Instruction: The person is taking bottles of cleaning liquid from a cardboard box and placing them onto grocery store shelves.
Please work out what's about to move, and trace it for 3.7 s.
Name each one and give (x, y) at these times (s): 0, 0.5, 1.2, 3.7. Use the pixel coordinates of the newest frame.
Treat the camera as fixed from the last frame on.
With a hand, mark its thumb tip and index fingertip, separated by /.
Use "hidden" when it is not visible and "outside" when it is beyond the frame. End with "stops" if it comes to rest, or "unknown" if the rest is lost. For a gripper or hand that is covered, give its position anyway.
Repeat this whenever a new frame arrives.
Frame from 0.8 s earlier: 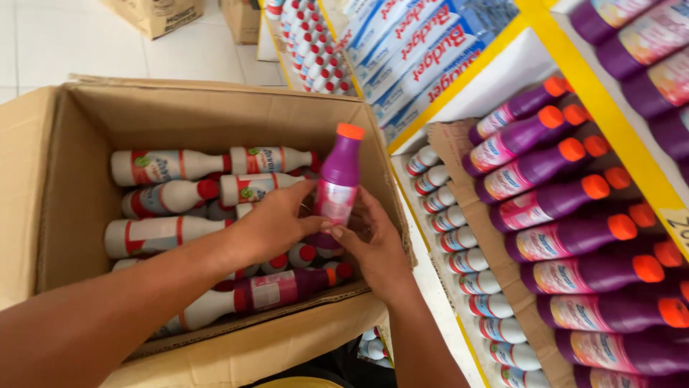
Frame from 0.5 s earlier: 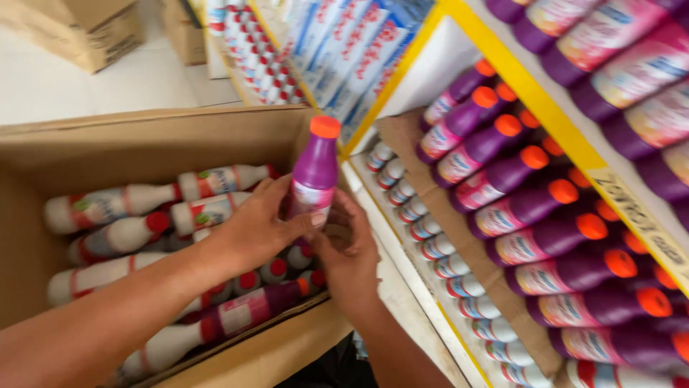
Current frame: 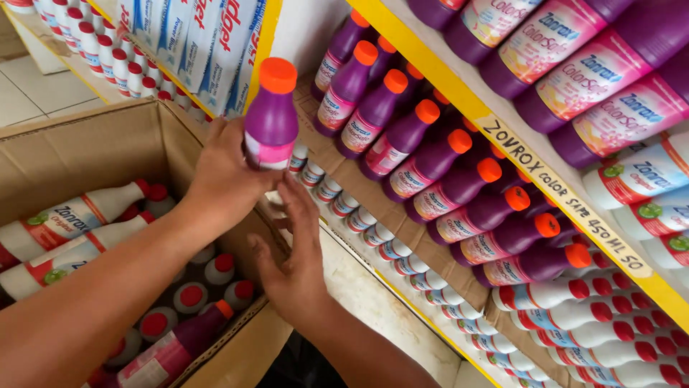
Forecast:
purple bleach bottle with orange cap: (270, 124) (291, 77) (316, 72) (340, 77)
large open cardboard box of bottles: (124, 253) (124, 253) (124, 253) (225, 248)
left hand: (280, 173)/(262, 133) (304, 115)/(293, 73) (310, 113)/(292, 76) unknown
right hand: (254, 242)/(275, 189) (244, 259)/(230, 241) (266, 265)/(257, 249) (249, 258)/(254, 255)

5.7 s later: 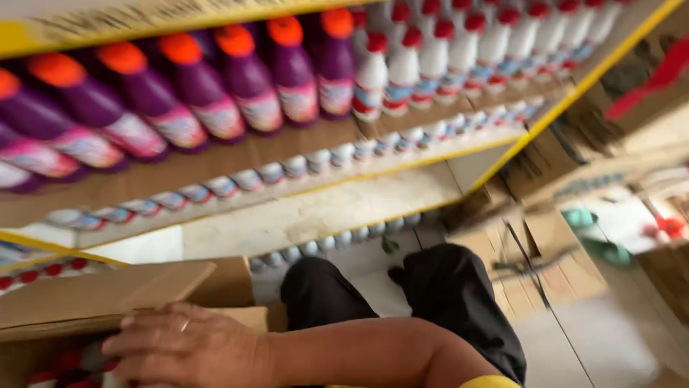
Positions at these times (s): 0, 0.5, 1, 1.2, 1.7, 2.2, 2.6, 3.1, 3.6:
large open cardboard box of bottles: (124, 334) (231, 334) outside outside outside outside outside outside outside
right hand: (148, 387)/(124, 369) outside outside/(338, 387) outside/(337, 387) (356, 385)/(346, 379) (340, 331)/(330, 323) (222, 349)/(208, 316) (228, 371)/(228, 359) (239, 385)/(243, 371)

